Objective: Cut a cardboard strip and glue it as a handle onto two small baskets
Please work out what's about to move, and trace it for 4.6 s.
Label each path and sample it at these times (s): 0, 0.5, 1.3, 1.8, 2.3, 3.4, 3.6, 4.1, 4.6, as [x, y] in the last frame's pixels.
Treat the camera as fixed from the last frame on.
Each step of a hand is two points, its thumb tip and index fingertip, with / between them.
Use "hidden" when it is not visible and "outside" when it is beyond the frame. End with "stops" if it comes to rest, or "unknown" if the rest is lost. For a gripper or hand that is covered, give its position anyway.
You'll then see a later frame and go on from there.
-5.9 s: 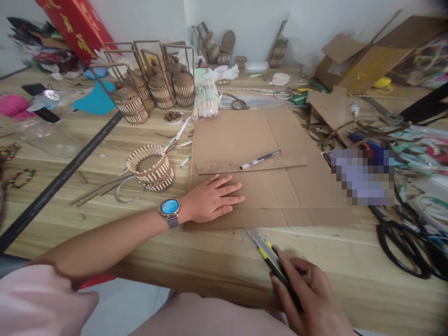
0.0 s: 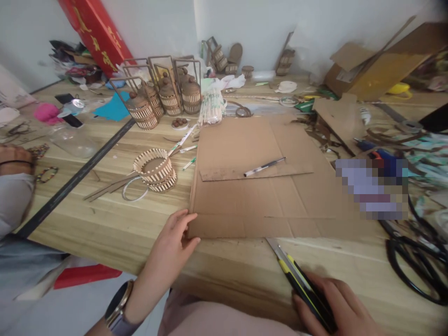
yellow and black utility knife: hidden hidden [282, 273] [283, 278] [281, 280] [264, 279] [263, 281] [263, 281] [257, 284]
left hand: [191, 235]/[196, 217] [194, 233]/[190, 222] [194, 235]/[196, 227] [199, 232]/[201, 228] [218, 218]/[228, 199] [218, 216]/[228, 199] [218, 216]/[228, 199] [219, 212]/[229, 200] [219, 210]/[229, 200]

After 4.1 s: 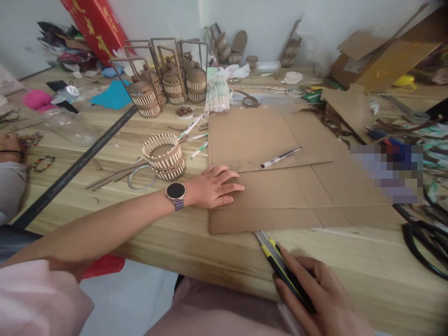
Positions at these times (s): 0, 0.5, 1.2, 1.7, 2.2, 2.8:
yellow and black utility knife: [282, 268] [277, 270] [250, 263] [245, 264] [241, 262] [239, 259]
right hand: [283, 283]/[277, 247] [277, 286]/[270, 249] [257, 275]/[244, 248] [254, 273]/[242, 247] [250, 272]/[235, 249] [256, 272]/[233, 251]

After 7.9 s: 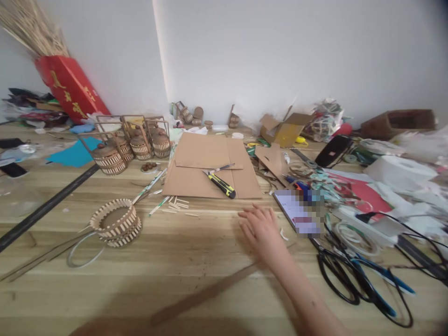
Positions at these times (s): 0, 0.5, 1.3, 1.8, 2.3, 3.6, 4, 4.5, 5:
small round striped basket: [113, 219] [113, 219] [113, 219] [117, 214] [122, 218] [226, 216] [159, 227] [157, 233] [157, 233]
small round striped basket: [124, 236] [124, 236] [124, 236] [125, 231] [128, 236] [229, 241] [229, 241] [228, 241] [228, 235]
right hand: [242, 221]/[236, 217] outside outside [159, 242]/[159, 230] [126, 229]/[126, 217] [259, 241]/[251, 230] [254, 242]/[247, 231] [253, 246]/[243, 227] [254, 248]/[245, 232]

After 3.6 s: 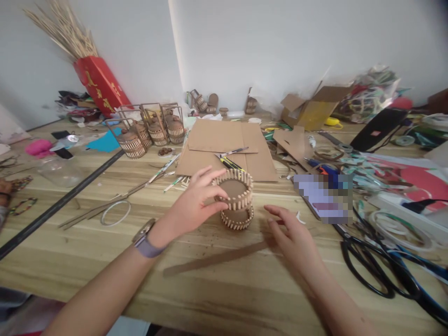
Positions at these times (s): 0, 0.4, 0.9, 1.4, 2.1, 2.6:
small round striped basket: [234, 189] [171, 199] [169, 204] stops
small round striped basket: [237, 216] [237, 216] [235, 213] [236, 208] [228, 210] [231, 215]
left hand: [227, 203]/[225, 205] [168, 210]/[169, 211] [232, 236]/[234, 219] [223, 213]/[226, 214] [234, 219]/[234, 220] [217, 219]/[222, 221]
right hand: [270, 219]/[262, 209] [265, 220]/[258, 210] [264, 225]/[254, 206] [264, 225]/[255, 209] [257, 226]/[254, 208] [253, 230]/[244, 212]

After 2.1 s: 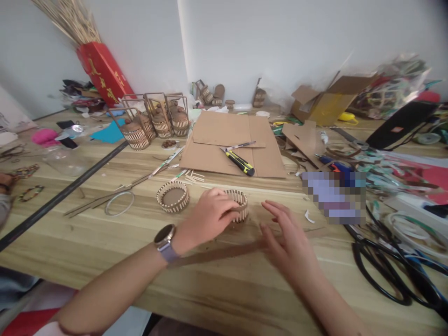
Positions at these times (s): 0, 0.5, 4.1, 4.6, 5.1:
blue hot glue gun: [339, 168] [339, 168] [345, 158] [382, 141] [407, 156]
left hand: [240, 215]/[239, 215] [222, 214]/[227, 217] [225, 221]/[231, 220] stops
right hand: [264, 223]/[261, 205] [259, 227]/[251, 209] [340, 161]/[345, 161] [372, 146]/[383, 139] unknown

